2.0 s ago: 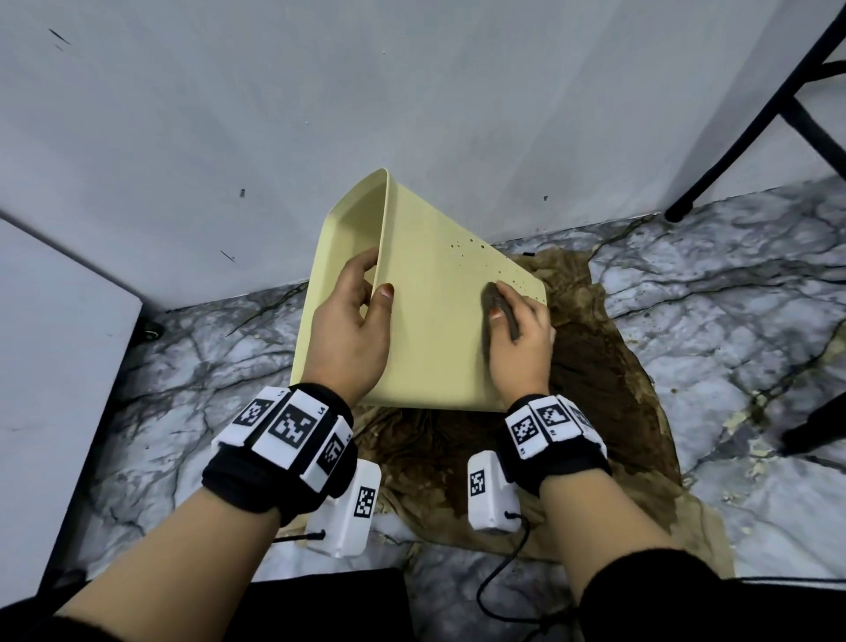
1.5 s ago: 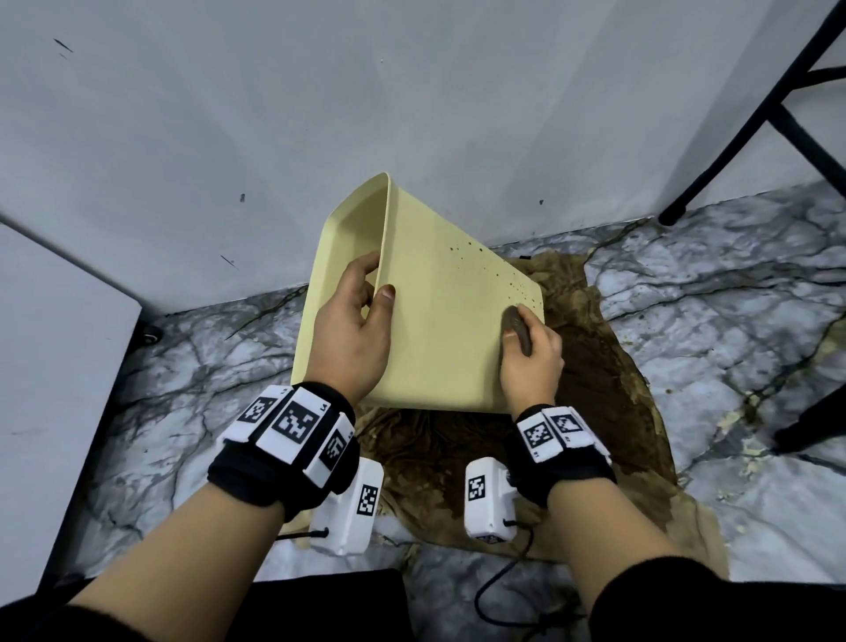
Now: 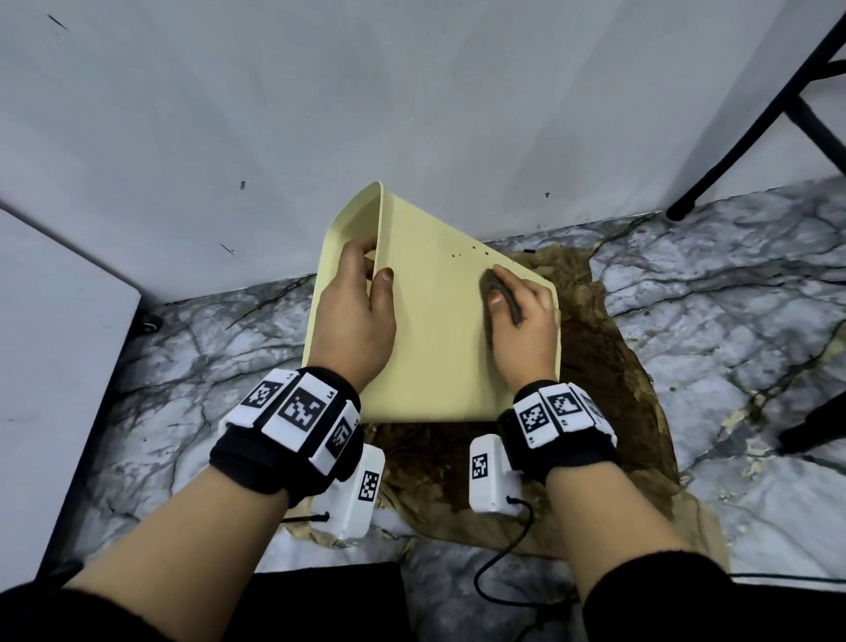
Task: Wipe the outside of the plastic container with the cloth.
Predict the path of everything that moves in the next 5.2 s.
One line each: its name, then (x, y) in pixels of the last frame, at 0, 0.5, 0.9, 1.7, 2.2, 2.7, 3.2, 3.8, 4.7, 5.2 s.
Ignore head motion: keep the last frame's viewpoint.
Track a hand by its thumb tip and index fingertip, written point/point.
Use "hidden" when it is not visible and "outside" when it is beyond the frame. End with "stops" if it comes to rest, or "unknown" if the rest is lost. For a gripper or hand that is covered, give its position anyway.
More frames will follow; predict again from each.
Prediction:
small gray-brown cloth: (497, 297) (514, 308) (411, 280) (537, 324) (539, 327) (450, 285) (477, 291) (518, 314) (510, 308) (503, 306)
left hand: (383, 269)/(383, 235) (373, 268)/(372, 236) (374, 270)/(372, 238) (377, 270)/(377, 243) (390, 255)/(381, 230) (385, 248)/(384, 229) (382, 250)/(381, 230) (365, 253)/(366, 234) (388, 249)/(385, 221) (382, 227)/(373, 200)
right hand: (493, 294)/(491, 266) (508, 304)/(508, 280) (413, 282)/(409, 247) (540, 321)/(540, 298) (542, 325)/(543, 302) (443, 283)/(444, 249) (476, 292)/(475, 259) (520, 316)/(525, 289) (511, 308)/(516, 276) (501, 305)/(506, 277)

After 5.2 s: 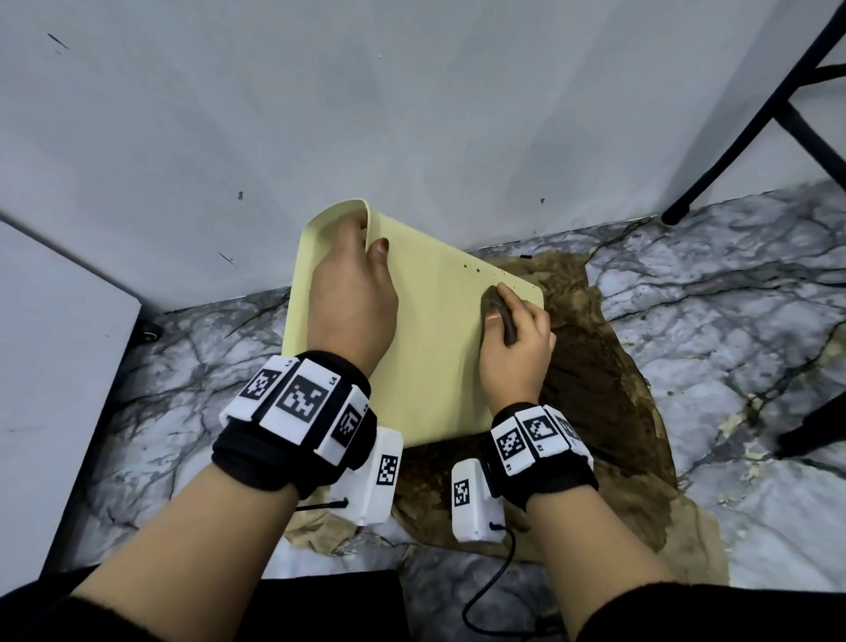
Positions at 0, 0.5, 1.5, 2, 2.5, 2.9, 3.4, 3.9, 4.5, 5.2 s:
pale yellow plastic container: (412, 331) (414, 345) (408, 348) (425, 346) (431, 341) (409, 303) (408, 317) (401, 292) (402, 291) (395, 296)
small gray-brown cloth: (497, 312) (421, 274) (429, 278) (476, 271) (557, 313) (536, 300) (502, 300) (428, 264) (526, 319) (412, 255)
left hand: (374, 238)/(366, 211) (385, 252)/(379, 221) (362, 256)/(353, 229) (379, 256)/(375, 228) (387, 258)/(389, 228) (396, 251)/(402, 215) (395, 214)/(399, 213) (391, 235)/(390, 212) (369, 236)/(377, 210) (384, 243)/(390, 217)
right hand: (496, 311)/(500, 284) (429, 278)/(428, 239) (428, 286)/(428, 247) (481, 273)/(478, 241) (567, 313)/(567, 287) (538, 296)/(539, 267) (509, 295)/(503, 262) (426, 263)/(425, 227) (530, 316)/(530, 292) (414, 256)/(410, 219)

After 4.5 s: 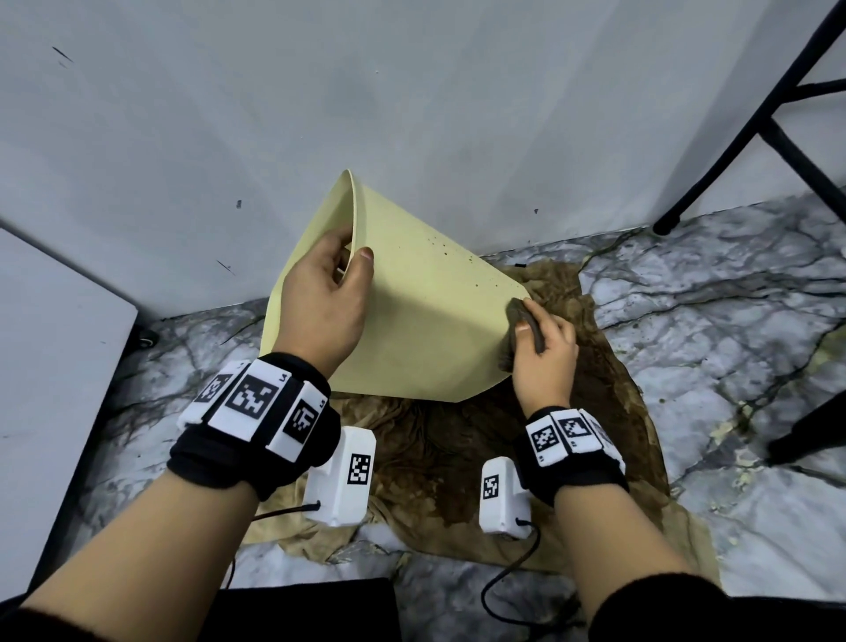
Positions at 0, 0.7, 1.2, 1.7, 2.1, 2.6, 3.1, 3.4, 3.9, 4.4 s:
pale yellow plastic container: (397, 299) (390, 304) (397, 300) (397, 304) (388, 290) (394, 296) (387, 294) (385, 295) (376, 298) (389, 302)
small gray-brown cloth: (520, 327) (407, 264) (493, 308) (526, 330) (480, 296) (452, 289) (520, 330) (463, 290) (388, 277) (424, 271)
left hand: (365, 245)/(373, 220) (379, 252)/(385, 227) (367, 253)/(370, 224) (367, 247)/(364, 194) (362, 242)/(366, 196) (374, 249)/(370, 201) (363, 250)/(361, 200) (359, 251)/(356, 199) (345, 236)/(347, 212) (348, 239)/(353, 215)
right hand: (524, 324)/(523, 300) (409, 265)/(405, 229) (500, 301)/(495, 278) (527, 321)/(525, 302) (481, 294)/(478, 268) (455, 288)/(450, 259) (523, 322)/(524, 303) (457, 288)/(461, 260) (386, 281)/(386, 244) (425, 270)/(422, 238)

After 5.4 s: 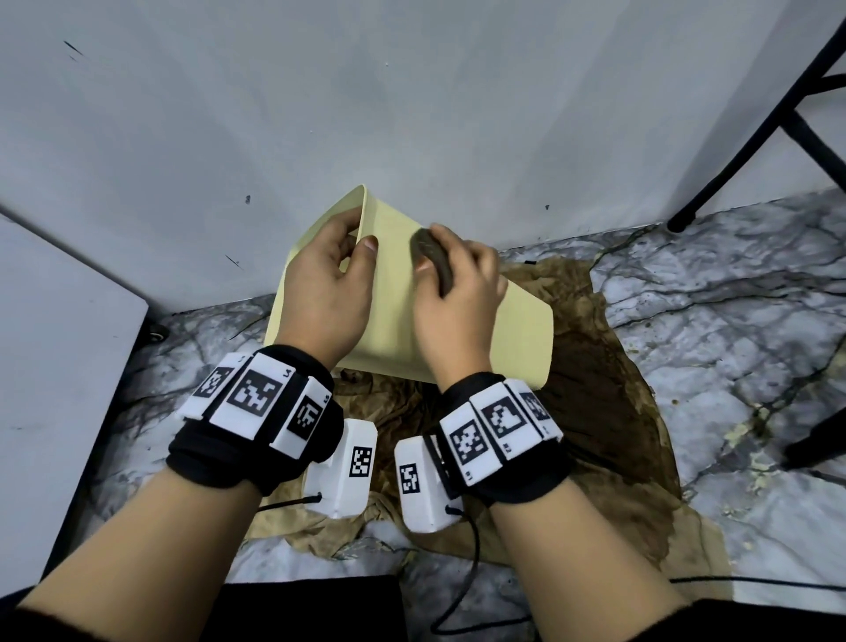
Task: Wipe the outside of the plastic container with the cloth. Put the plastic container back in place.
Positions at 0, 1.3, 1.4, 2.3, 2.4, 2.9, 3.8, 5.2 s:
pale yellow plastic container: (397, 299) (426, 305) (430, 310) (400, 296) (392, 290) (342, 294) (429, 355) (387, 315)
small gray-brown cloth: (430, 259) (502, 282) (539, 306) (469, 263) (462, 257) (473, 242) (556, 317) (509, 304)
left hand: (366, 234)/(376, 206) (372, 256)/(380, 231) (374, 256)/(381, 233) (395, 251)/(396, 226) (399, 256)/(401, 227) (448, 308)/(469, 277) (406, 376)/(398, 355) (348, 339)/(345, 318)
right hand: (421, 261)/(427, 225) (504, 271)/(497, 247) (539, 292)/(533, 273) (469, 259)/(471, 228) (459, 254)/(461, 220) (464, 221)/(456, 195) (529, 330)/(540, 288) (475, 321)/(487, 278)

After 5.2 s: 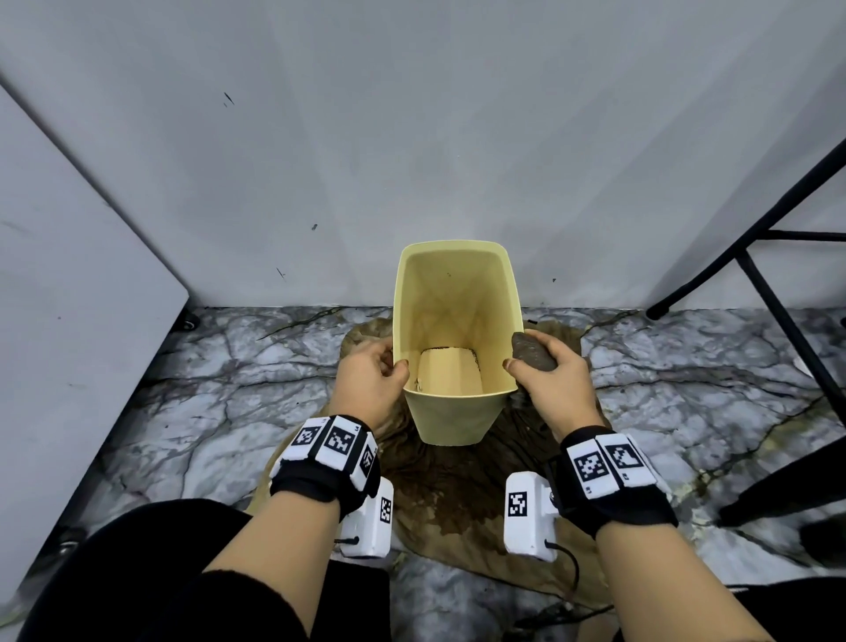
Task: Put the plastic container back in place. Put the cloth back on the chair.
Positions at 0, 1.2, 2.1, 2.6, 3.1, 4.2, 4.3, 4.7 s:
small gray-brown cloth: (531, 352) (487, 351) (476, 336) (482, 335) (497, 310) (579, 73) outside hidden
left hand: (405, 356)/(402, 340) (468, 343)/(466, 338) (486, 352)/(474, 315) (445, 337)/(456, 320) (441, 291)/(451, 278) (507, 44)/(533, 40) outside unknown
right hand: (505, 360)/(517, 330) (493, 339)/(488, 319) (491, 336)/(488, 299) (533, 325)/(519, 314) (577, 269)/(557, 266) (676, 58)/(655, 45) outside unknown

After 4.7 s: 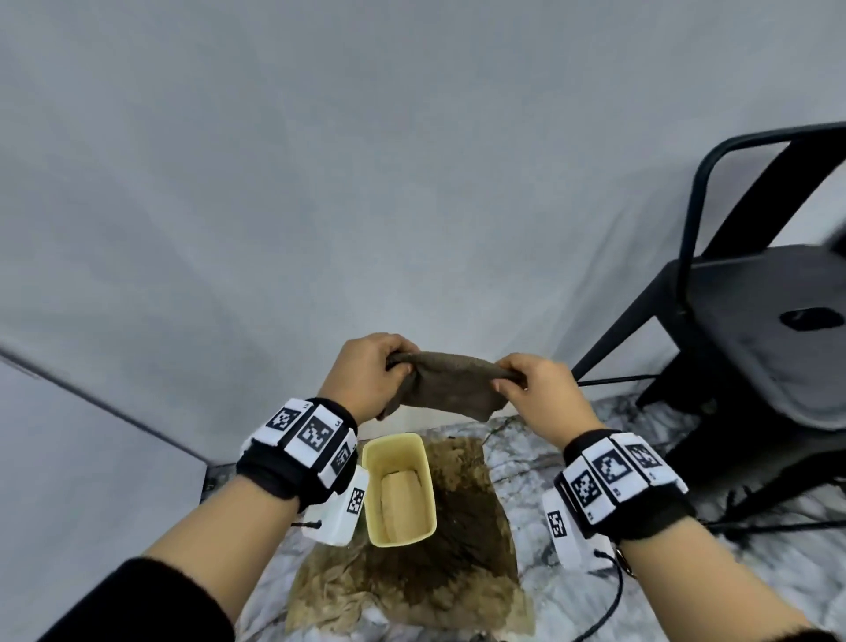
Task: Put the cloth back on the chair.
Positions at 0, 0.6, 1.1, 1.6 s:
small gray-brown cloth: (449, 384) (489, 363) (802, 357) outside
left hand: (403, 363)/(419, 358) (436, 333)/(454, 330) (747, 328)/(761, 325) (834, 281)/outside
right hand: (496, 379)/(487, 377) (553, 354)/(540, 349) outside outside

